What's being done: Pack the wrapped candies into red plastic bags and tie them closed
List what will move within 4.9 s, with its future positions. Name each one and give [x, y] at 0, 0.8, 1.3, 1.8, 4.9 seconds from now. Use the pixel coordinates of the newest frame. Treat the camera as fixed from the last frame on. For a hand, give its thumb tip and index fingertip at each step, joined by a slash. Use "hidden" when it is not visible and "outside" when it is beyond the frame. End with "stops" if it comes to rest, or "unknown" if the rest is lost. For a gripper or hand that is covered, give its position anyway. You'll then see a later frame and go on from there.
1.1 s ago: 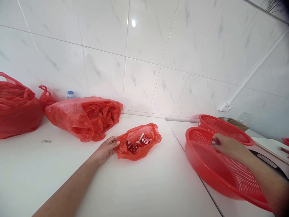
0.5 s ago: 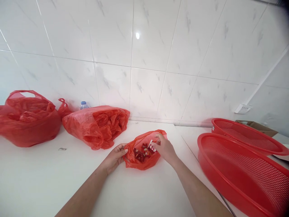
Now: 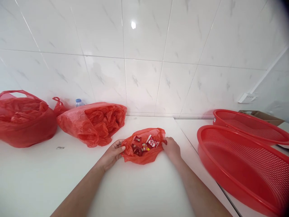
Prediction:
small red plastic bag: [143, 146] [149, 136] [148, 141] [147, 140] [151, 142]
left hand: [126, 147]/[128, 141] [128, 131]/[123, 121] [124, 145]/[124, 138] [123, 143]/[124, 138] [122, 141]/[118, 138]
right hand: [163, 142]/[163, 142] [180, 135]/[179, 136] [173, 136]/[165, 136] [180, 142]/[172, 143] unknown

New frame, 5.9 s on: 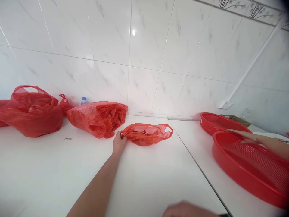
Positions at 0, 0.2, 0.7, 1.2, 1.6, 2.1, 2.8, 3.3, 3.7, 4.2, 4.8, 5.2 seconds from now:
small red plastic bag: [147, 134] [146, 133] [150, 134] [150, 134] [149, 134] [151, 130] [153, 129] [154, 139] [152, 143] [154, 147] stops
left hand: [126, 137]/[124, 132] [126, 137]/[125, 132] [129, 137]/[125, 132] [128, 138]/[126, 133] [129, 139]/[127, 131] [133, 120]/[129, 116] [130, 122]/[121, 114] [144, 127]/[146, 128] [145, 130]/[149, 133] [152, 135]/[151, 133] [148, 131]/[152, 135] [145, 131]/[147, 131]

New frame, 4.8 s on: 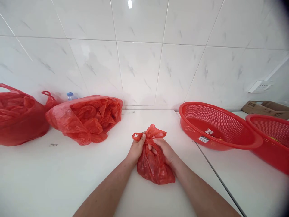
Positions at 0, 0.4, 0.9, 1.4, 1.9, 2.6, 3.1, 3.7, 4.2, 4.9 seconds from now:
small red plastic bag: [154, 162] [151, 161] [153, 160] [156, 160] [155, 155] [153, 146] [154, 155] [44, 175] [5, 193] [5, 193]
small red plastic bag: hidden hidden hidden hidden hidden hidden hidden hidden [93, 135] [140, 136]
left hand: [146, 134]/[153, 139] [144, 133]/[147, 131] [147, 137]/[152, 135] [149, 140]/[153, 140] [144, 134]/[148, 134] [127, 129]/[129, 132] [150, 152]/[155, 146] [36, 170]/[39, 157] [103, 149]/[108, 140] [144, 157]/[147, 159]
right hand: [154, 137]/[152, 148] [156, 138]/[147, 135] [151, 142]/[152, 142] [154, 137]/[154, 139] [163, 132]/[158, 132] [168, 132]/[168, 130] [158, 136]/[156, 136] [157, 138]/[155, 140] [157, 138]/[155, 139] [155, 136]/[151, 132]

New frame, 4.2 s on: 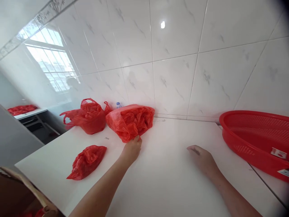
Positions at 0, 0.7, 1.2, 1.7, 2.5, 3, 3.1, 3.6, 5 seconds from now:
small red plastic bag: [132, 135] [172, 144] [187, 144] [176, 143] [181, 146] [179, 142] [179, 142] [182, 154] [179, 159]
left hand: [138, 149]/[142, 142] [176, 167]/[179, 171] [167, 141]/[167, 136] [164, 139]/[161, 137] [164, 143]/[161, 143] [181, 156]/[186, 154] [182, 159]/[189, 162] [166, 161]/[176, 153] [186, 180]/[190, 176]
right hand: [190, 151]/[188, 152] [188, 147]/[183, 142] [194, 153]/[194, 150] [207, 144]/[207, 143] [189, 147]/[191, 145] [189, 154]/[191, 142] [189, 156]/[191, 144] [199, 148]/[201, 155] [196, 143]/[197, 151]

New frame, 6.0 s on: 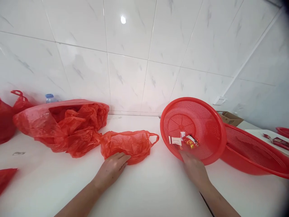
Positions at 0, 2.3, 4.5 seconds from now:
red plastic colander basket: [193, 131] [192, 160] [192, 160]
red and gold wrapped candies: [191, 142] [126, 153] [126, 152]
white and red wrapped candy: [176, 141] hidden [183, 147]
left hand: [126, 161]/[131, 160] [128, 166]/[133, 167] [126, 167]/[135, 157]
right hand: [190, 161]/[178, 149] [131, 154]/[128, 146] [184, 146]/[187, 148]

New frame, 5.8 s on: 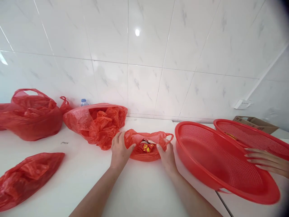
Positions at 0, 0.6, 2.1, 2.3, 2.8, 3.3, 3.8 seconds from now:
small red plastic bag: [146, 145] [149, 143] [155, 159] [153, 160] [151, 158] [147, 161] [147, 155]
left hand: [133, 143]/[127, 134] [124, 101]/[121, 106] [146, 128]/[144, 134] [146, 128]/[144, 133] [139, 143]/[135, 146] [142, 174]/[144, 146] [146, 146]/[145, 150]
right hand: [159, 145]/[162, 139] [184, 109]/[179, 110] [155, 130]/[149, 136] [152, 133]/[149, 128] [163, 130]/[159, 131] [153, 169]/[154, 145] [152, 151]/[152, 154]

